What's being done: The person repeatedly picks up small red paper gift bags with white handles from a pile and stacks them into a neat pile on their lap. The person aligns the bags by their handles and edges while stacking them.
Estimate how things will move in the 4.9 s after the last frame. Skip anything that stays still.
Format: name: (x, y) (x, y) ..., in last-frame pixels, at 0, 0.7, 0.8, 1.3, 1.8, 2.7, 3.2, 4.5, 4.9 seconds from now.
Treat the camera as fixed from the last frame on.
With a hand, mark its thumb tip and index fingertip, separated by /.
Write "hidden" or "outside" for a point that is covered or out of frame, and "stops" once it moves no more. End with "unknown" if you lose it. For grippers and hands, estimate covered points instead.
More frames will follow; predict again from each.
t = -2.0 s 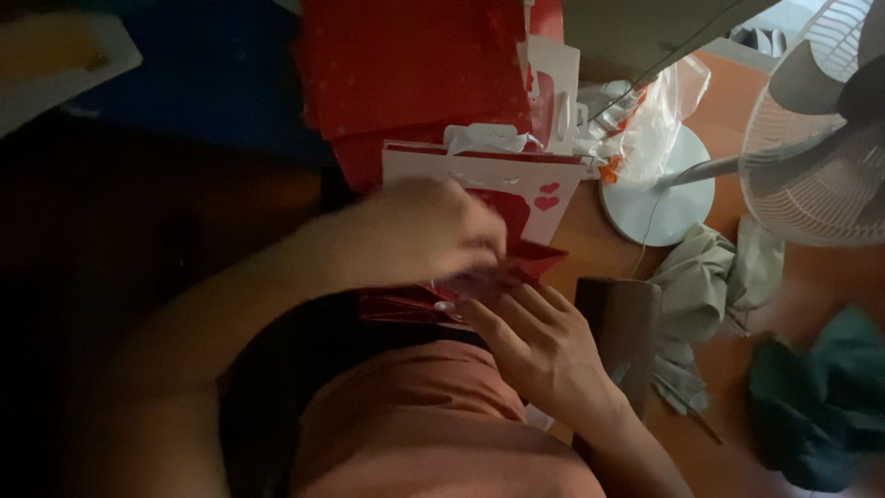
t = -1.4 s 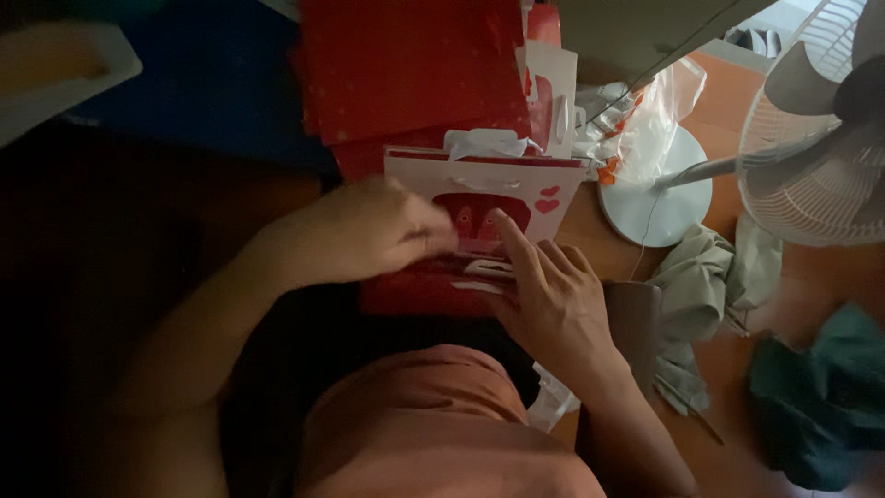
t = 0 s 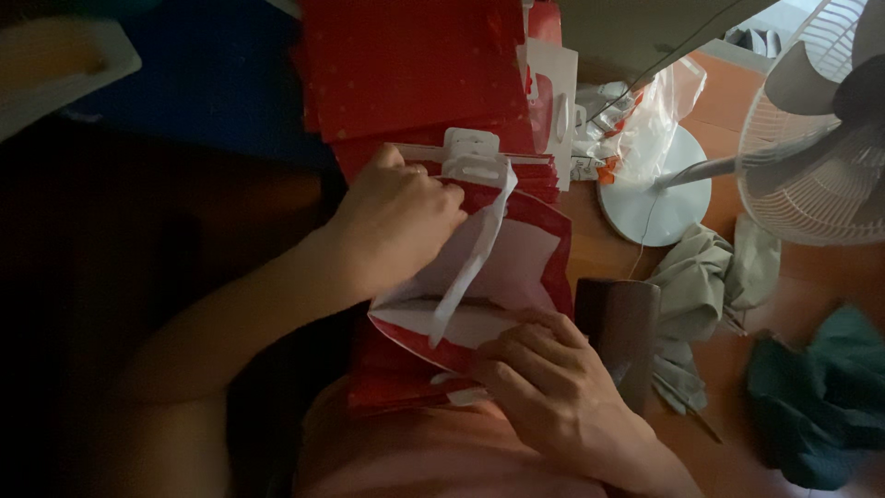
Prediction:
stack of red gift bags with white handles: (463, 194) (461, 185) (465, 182) (477, 201) (461, 242) (465, 238) (446, 241) (463, 253) (463, 253)
stack of red gift bags with gold hearts: (415, 69) (415, 69) (415, 69) (415, 69) (415, 69) (415, 69) (415, 69) (429, 19) outside
left hand: (465, 220)/(439, 222) (433, 302)/(434, 274) (439, 289)/(433, 284) (461, 241)/(461, 179) (455, 228)/(457, 222) (435, 214)/(434, 204) (447, 175)/(438, 135) (464, 174)/(456, 15) (491, 88)/outside
right hand: (483, 386)/(489, 373) (482, 386)/(488, 370) (481, 384)/(488, 368) (483, 360)/(489, 353) (490, 320)/(496, 255) (483, 326)/(493, 252) (485, 280)/(548, 162) outside/(503, 25) (516, 8)/outside

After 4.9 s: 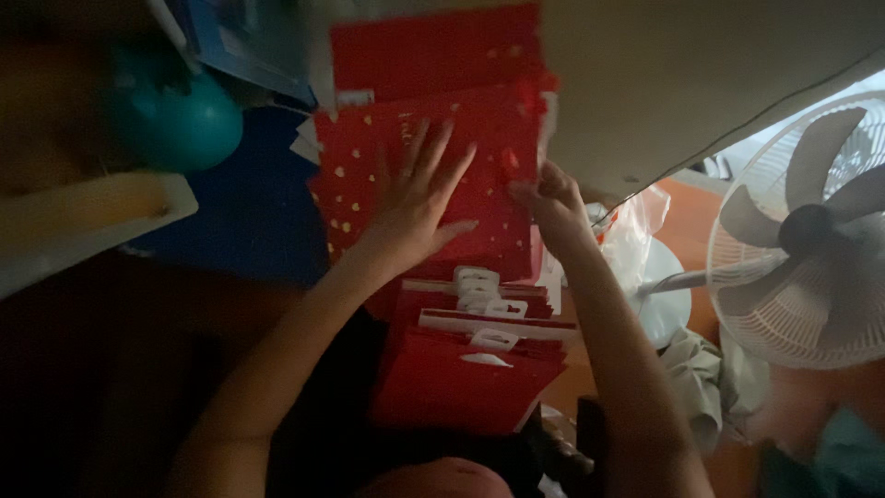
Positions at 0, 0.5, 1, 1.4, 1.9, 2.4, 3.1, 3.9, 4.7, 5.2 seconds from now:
stack of red gift bags with gold hearts: (431, 159) (432, 193) (431, 207) (448, 222) (441, 177) (544, 406) (480, 367) stops
left hand: (485, 227)/(490, 126) (504, 236)/(544, 103) (495, 247)/(557, 149) (481, 215)/(483, 180) (484, 183)/(445, 157) (481, 369)/(445, 288) (453, 370)/(461, 343) (440, 397)/(453, 385) (459, 406)/(460, 339) (444, 403)/(453, 374)
right hand: (503, 172)/(498, 151) (497, 235)/(512, 176) (483, 267)/(488, 224) (512, 233)/(605, 169) (494, 242)/(596, 157) (629, 406)/(706, 311) (500, 382)/(517, 353) (509, 414)/(498, 410) (492, 386)/(499, 338) (496, 408)/(497, 380)

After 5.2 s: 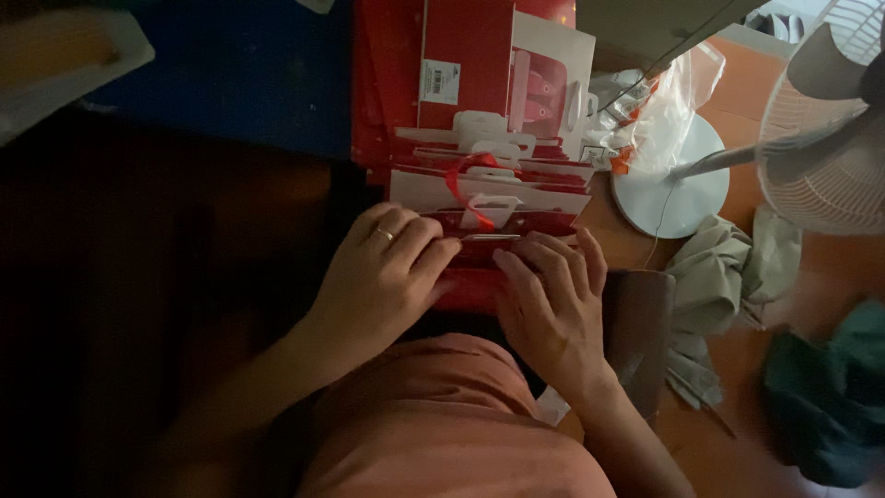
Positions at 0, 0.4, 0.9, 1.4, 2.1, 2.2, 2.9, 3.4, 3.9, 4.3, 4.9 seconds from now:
stack of red gift bags with gold hearts: (481, 235) (480, 247) (480, 265) (478, 265) (478, 255) (477, 254) (472, 250) (472, 251) (471, 253) (473, 255) (472, 264)
heart-print gift bag with red ribbon: (484, 228) (486, 264) (470, 275) (470, 268) (479, 253) (479, 251) (469, 267) hidden hidden hidden hidden
left hand: (447, 275)/(454, 243) (482, 327)/(466, 261) (466, 252)/(469, 233) (444, 291)/(453, 289) (456, 211)/(461, 156) (457, 213)/(455, 158) (459, 210)/(452, 186) (461, 272)/(443, 268) (445, 186)/(448, 164) (437, 215)/(447, 208) (468, 259)/(458, 235)
right hand: (503, 281)/(503, 249) (506, 296)/(507, 280) (470, 358)/(478, 351) (473, 343)/(475, 343) (490, 313)/(498, 288) (491, 310)/(499, 282) (481, 303)/(497, 242) (480, 293)/(506, 221) (482, 327)/(486, 262) (484, 320)/(496, 270) (481, 328)/(494, 284)

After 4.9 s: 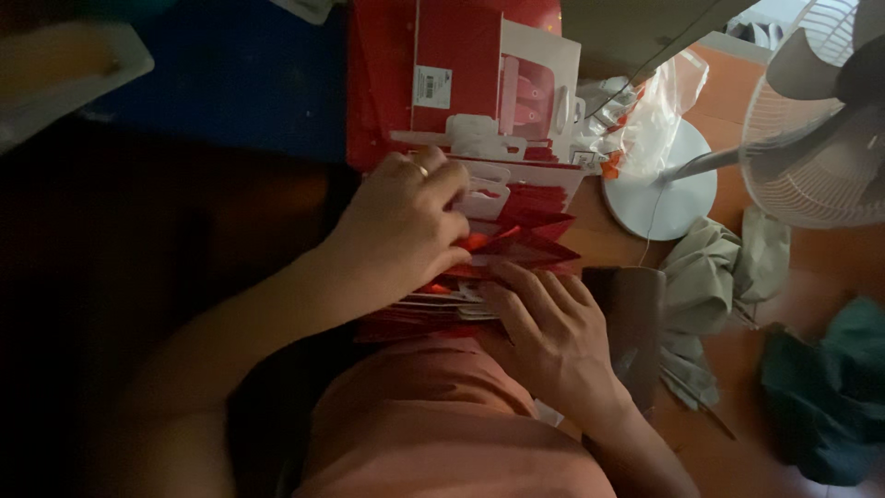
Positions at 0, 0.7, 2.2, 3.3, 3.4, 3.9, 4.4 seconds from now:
stack of red gift bags with gold hearts: (467, 256) (468, 263) (481, 204) stops
stack of red and white printed gift bags: (467, 72) (467, 72) (467, 72) (439, 18) (438, 24) (433, 53) (428, 78)
left hand: (463, 259)/(454, 235) (464, 250)/(466, 174) (473, 125)/(469, 119) outside unknown
right hand: (478, 327)/(490, 283) (475, 341)/(488, 284) (518, 224)/(546, 129) (487, 204)/(489, 144) (486, 199)/(489, 142) (485, 212)/(489, 155) (478, 188)/(481, 153)

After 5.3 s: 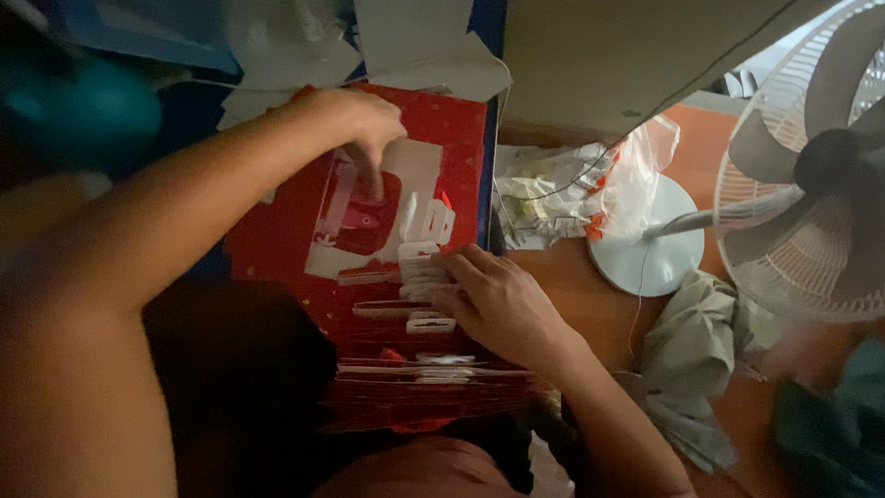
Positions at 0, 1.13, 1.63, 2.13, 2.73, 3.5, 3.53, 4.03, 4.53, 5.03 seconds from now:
stack of red and white printed gift bags: (366, 208) (336, 202) (322, 168) (402, 85) (423, 138) (367, 150) (365, 152) (323, 37) (444, 381) (428, 329)
left hand: (375, 225)/(389, 153) (353, 208)/(368, 165) (334, 178)/(342, 135) (405, 132)/(414, 56) (433, 156)/(426, 46) (424, 157)/(440, 99) (419, 150)/(437, 106) (350, 45)/outside (380, 374)/(374, 327) (406, 317)/(342, 273)
right hand: (438, 297)/(439, 262) (467, 159)/(453, 157) (428, 163)/(420, 122) outside outside (587, 95)/(524, 21) (589, 89)/(520, 17) (437, 169)/(576, 42) (631, 387)/(876, 353) (477, 336)/(495, 255)

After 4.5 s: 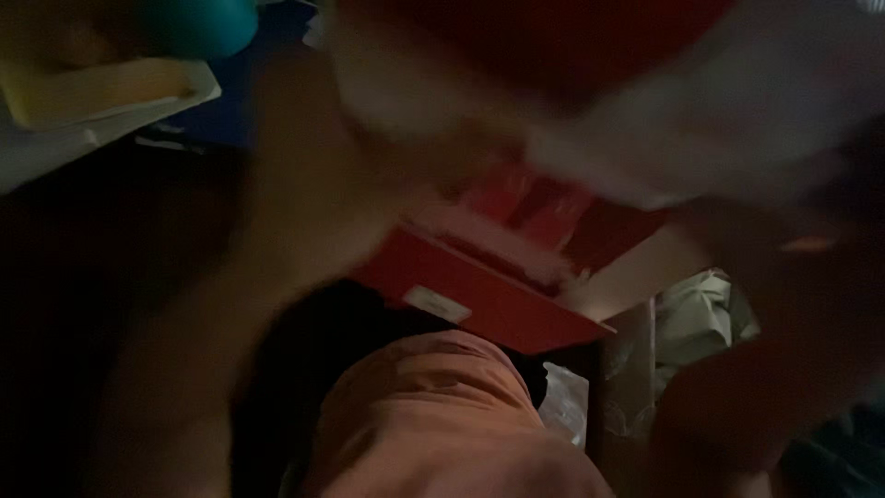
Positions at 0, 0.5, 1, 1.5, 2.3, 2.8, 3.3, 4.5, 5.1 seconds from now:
stack of red and white printed gift bags: (526, 166) (472, 232) (478, 215) (477, 224) (483, 224) (480, 222) (480, 218) (476, 222) (478, 239)
red gift bag with red ribbon: hidden hidden hidden hidden hidden hidden (483, 228) (489, 243) (491, 267)
left hand: (474, 166)/(471, 134) (453, 223)/(408, 169) (452, 245)/(454, 235) (442, 258)/(443, 251) (472, 279)/(470, 208) (468, 302)/(464, 261) (473, 238)/(470, 193) (439, 225)/(460, 212) (449, 273)/(473, 239)
right hand: (660, 196)/(831, 90) (509, 254)/(533, 175) (503, 253)/(505, 229) (516, 274)/(511, 259) (505, 295)/(518, 278) (492, 286)/(505, 226) (488, 286)/(503, 239) (482, 307)/(490, 288) (472, 333)/(492, 322)

